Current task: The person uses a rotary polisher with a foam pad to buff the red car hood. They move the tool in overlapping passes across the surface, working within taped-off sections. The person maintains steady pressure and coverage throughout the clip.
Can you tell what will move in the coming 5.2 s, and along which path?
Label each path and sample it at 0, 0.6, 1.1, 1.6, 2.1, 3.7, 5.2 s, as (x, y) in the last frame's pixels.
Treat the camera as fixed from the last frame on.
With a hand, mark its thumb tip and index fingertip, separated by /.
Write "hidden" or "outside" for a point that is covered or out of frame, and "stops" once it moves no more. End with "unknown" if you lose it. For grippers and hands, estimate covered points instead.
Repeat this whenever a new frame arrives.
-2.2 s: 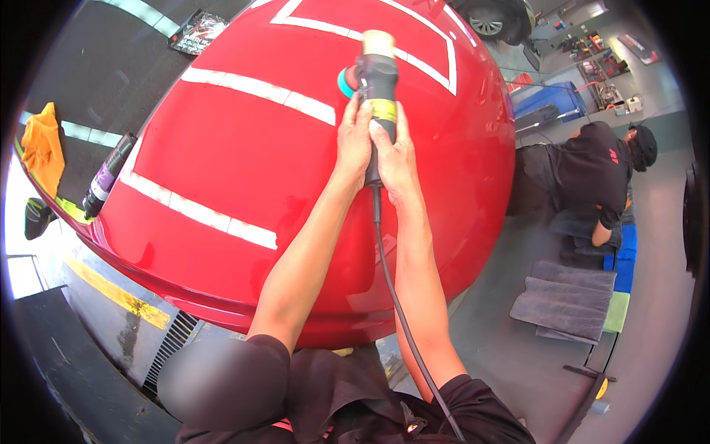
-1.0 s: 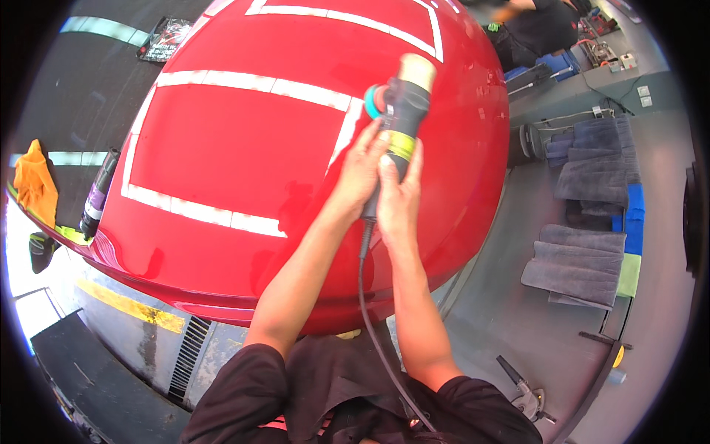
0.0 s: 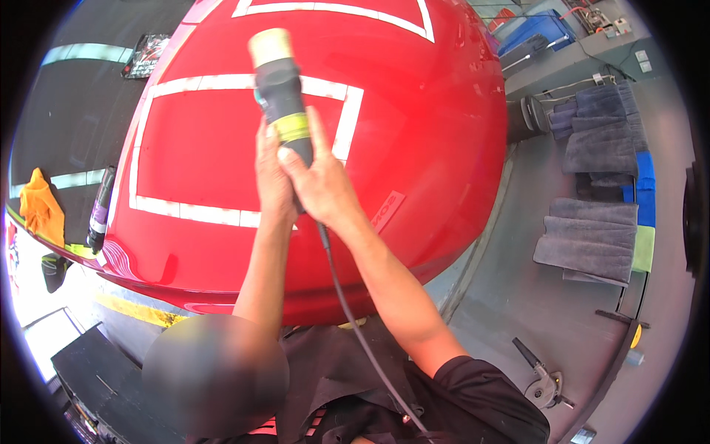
gray and yellow rotary polisher with teal foam pad: (284, 100) (399, 152) (413, 183) (334, 207) (300, 227) (357, 290) (283, 309)
left hand: (266, 127)/(284, 115) (379, 177)/(374, 156) (394, 208)/(388, 186) (320, 240)/(318, 214) (289, 262)/(295, 235) (350, 324)/(341, 294) (306, 336)/(299, 313)
right hand: (284, 152)/(318, 111) (381, 204)/(410, 176) (395, 236)/(420, 205) (334, 268)/(365, 217) (313, 288)/(341, 234) (353, 346)/(373, 299) (309, 360)/(320, 314)

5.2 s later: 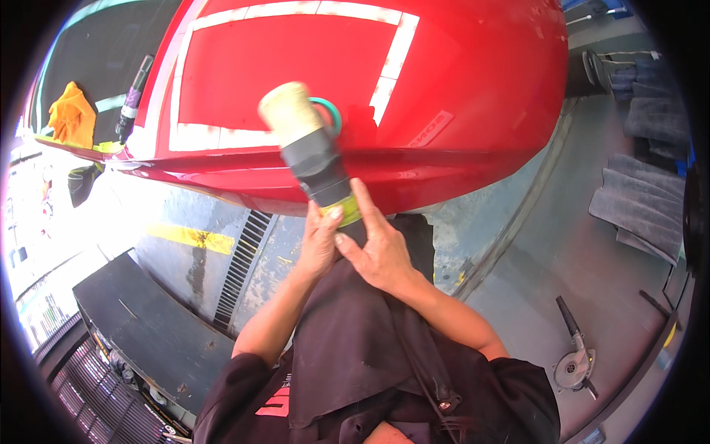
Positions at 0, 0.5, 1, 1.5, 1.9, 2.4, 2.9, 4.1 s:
gray and yellow rotary polisher with teal foam pad: (318, 170) (283, 166) (406, 172) (448, 184) (381, 188) (496, 183) (545, 172) (515, 154)
left hand: (340, 209)/(337, 185) (299, 196)/(317, 178) (418, 215)/(406, 179) (456, 227)/(443, 189) (408, 233)/(404, 207) (508, 223)/(495, 190) (548, 206)/(535, 181) (522, 196)/(509, 164)
right hand: (338, 239)/(362, 178) (311, 233)/(330, 170) (402, 243)/(441, 190) (428, 246)/(466, 204) (390, 258)/(420, 201) (472, 238)/(505, 200) (524, 212)/(538, 188) (486, 206)/(518, 174)

